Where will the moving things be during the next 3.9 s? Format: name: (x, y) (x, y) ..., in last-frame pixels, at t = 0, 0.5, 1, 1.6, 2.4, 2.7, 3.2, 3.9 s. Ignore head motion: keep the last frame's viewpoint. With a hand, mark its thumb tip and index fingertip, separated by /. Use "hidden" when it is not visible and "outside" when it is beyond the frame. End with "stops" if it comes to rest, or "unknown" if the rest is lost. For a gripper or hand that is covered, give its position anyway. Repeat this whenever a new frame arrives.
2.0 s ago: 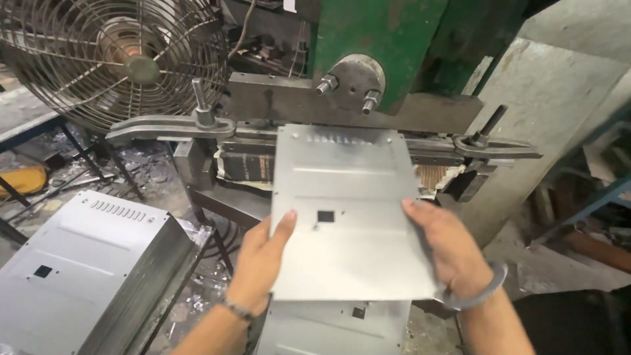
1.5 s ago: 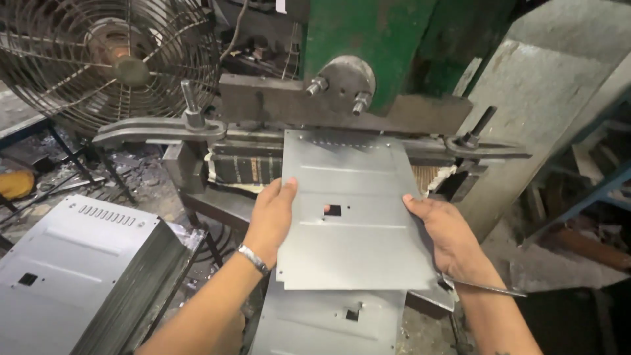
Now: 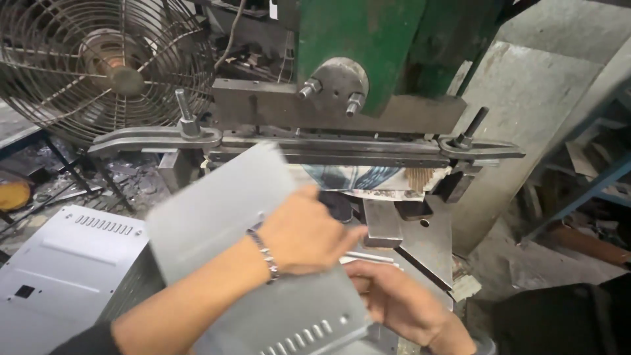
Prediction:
grey vented metal panel: (254, 271) (339, 218) (347, 207) (348, 214) (320, 326) stops
grey vented metal panel: (54, 286) (54, 286) (54, 286) (54, 286) (49, 306) (46, 345) (61, 350) (336, 217)
left hand: (356, 224)/(316, 241) (301, 195)/(275, 161) (296, 181)/(303, 190) (293, 193)/(291, 188) (67, 317)/(22, 313) outside outside (290, 216)/(301, 214)
right hand: (382, 260)/(343, 270) (392, 232)/(377, 240) (404, 214)/(388, 223) (406, 223)/(396, 221) (428, 298)/(416, 299) (398, 292)/(385, 293) (403, 302)/(392, 311) (392, 204)/(384, 209)

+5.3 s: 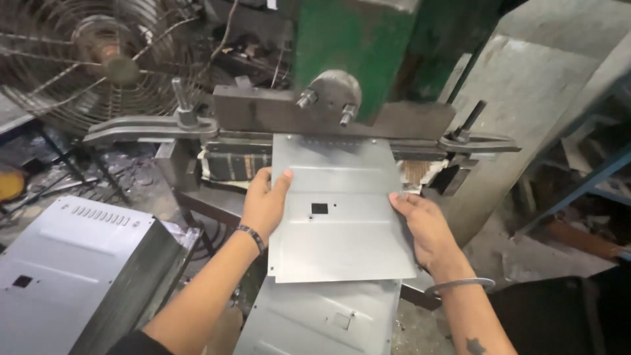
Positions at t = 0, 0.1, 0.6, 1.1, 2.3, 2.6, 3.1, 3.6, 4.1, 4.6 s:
grey vented metal panel: (339, 203) (336, 211) (321, 220) (256, 270) (344, 207) (341, 210) (321, 288) (332, 323) (327, 327) (327, 330)
left hand: (287, 180)/(285, 190) (281, 184)/(285, 191) (267, 191)/(270, 198) (363, 253)/(321, 255) (290, 179)/(284, 189) (290, 180)/(285, 183) (262, 251)/(246, 230) (275, 291)/(278, 301) (280, 244)/(289, 256) (273, 327)/(276, 316)
right hand: (391, 202)/(383, 206) (392, 208)/(382, 211) (383, 243)/(368, 245) (340, 282)/(317, 270) (393, 203)/(380, 212) (396, 205)/(384, 210) (434, 280)/(427, 283) (381, 323)/(379, 322) (383, 297)/(383, 298) (393, 330)/(388, 335)

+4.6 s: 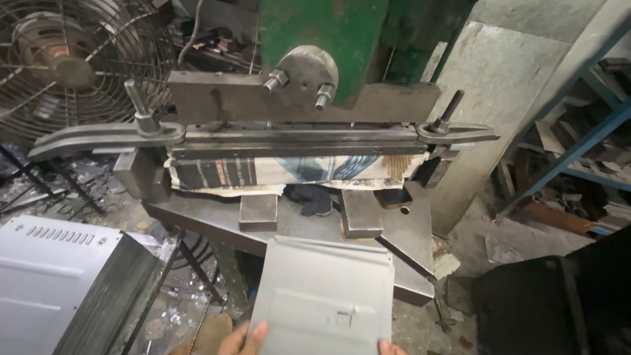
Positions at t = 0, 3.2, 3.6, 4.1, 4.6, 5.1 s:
grey vented metal panel: (320, 323) (298, 316) stops
grey vented metal panel: (18, 304) (194, 299) (312, 283) (328, 201) (329, 202) (314, 245)
left hand: (265, 324)/(268, 313) outside/(153, 349) (245, 256)/(268, 253) (274, 171)/(292, 177) (275, 170)/(289, 176) (260, 195)/(266, 203)
right hand: (386, 318)/(382, 323) (352, 300)/(331, 305) (379, 263)/(366, 256) (381, 185)/(367, 199) (382, 186)/(368, 199) (379, 248)/(364, 242)

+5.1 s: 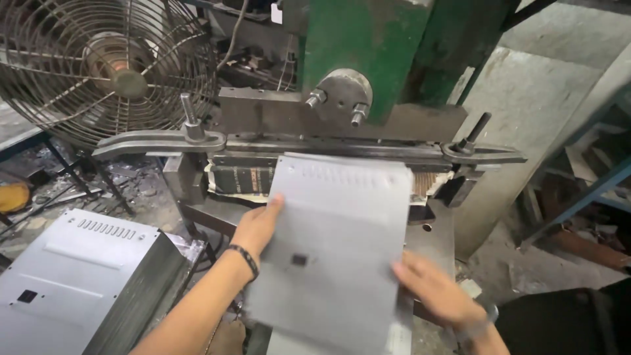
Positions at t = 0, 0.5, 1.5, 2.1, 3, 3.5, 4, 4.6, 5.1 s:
grey vented metal panel: (330, 251) (278, 264) (354, 208) (347, 235) (345, 329) stops
grey vented metal panel: (56, 292) (56, 292) (56, 292) (56, 292) hidden hidden (268, 303) (357, 211) (360, 211)
left hand: (281, 200)/(285, 208) (369, 252)/(328, 255) (304, 190)/(308, 193) (292, 225)/(289, 212) unknown
right hand: (396, 259)/(380, 252) (331, 282)/(320, 276) (409, 222)/(392, 221) (406, 254)/(393, 248) (449, 293)/(434, 294) (430, 288)/(414, 288) (392, 270)/(357, 279) (395, 181)/(392, 190) (397, 182)/(392, 191)

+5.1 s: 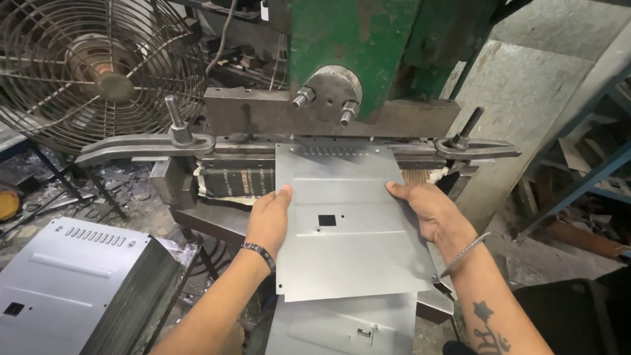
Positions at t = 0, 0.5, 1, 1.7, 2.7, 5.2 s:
grey vented metal panel: (347, 215) (343, 219) (321, 236) (262, 292) (346, 210) (328, 341)
grey vented metal panel: (44, 303) (44, 303) (44, 303) (44, 303) (44, 303) (193, 320)
left hand: (286, 186)/(299, 200) (285, 189)/(298, 199) (262, 211)/(269, 217) (335, 267)/(316, 249) (291, 183)/(292, 179) (115, 337)/(123, 327)
right hand: (389, 184)/(386, 193) (392, 189)/(383, 192) (382, 231)/(371, 229) (317, 293)/(303, 279) (406, 213)/(390, 218) (357, 327)/(325, 328)

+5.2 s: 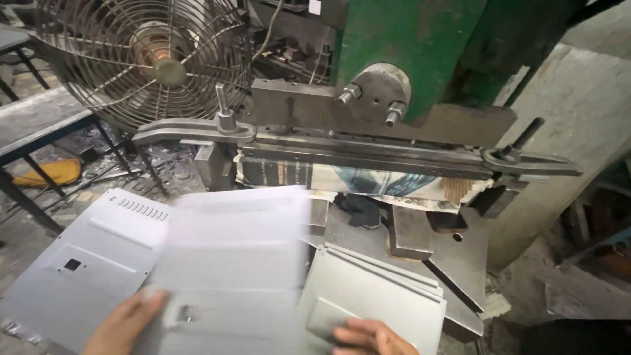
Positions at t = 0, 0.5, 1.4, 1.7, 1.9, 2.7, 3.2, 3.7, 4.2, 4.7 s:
grey vented metal panel: (225, 296) (382, 210) (386, 215) (374, 225) (359, 254) (387, 217) (389, 210) (386, 216) (369, 302) (359, 328)
left hand: (155, 301)/(163, 293) (325, 191)/(330, 197) (325, 191)/(324, 190) (322, 202)/(323, 202) (300, 201)/(306, 210) (329, 189)/(293, 161) (326, 183)/(331, 183) (328, 192)/(325, 189) (293, 253)/(280, 232) (313, 286)/(307, 304)
right hand: (385, 326)/(351, 322) (432, 199)/(423, 206) (434, 205)/(435, 206) (427, 213)/(420, 215) (436, 246)/(417, 242) (434, 230)/(417, 238) (438, 217)/(421, 222) (445, 220)/(430, 218) (475, 313)/(472, 309) (407, 322)/(400, 328)

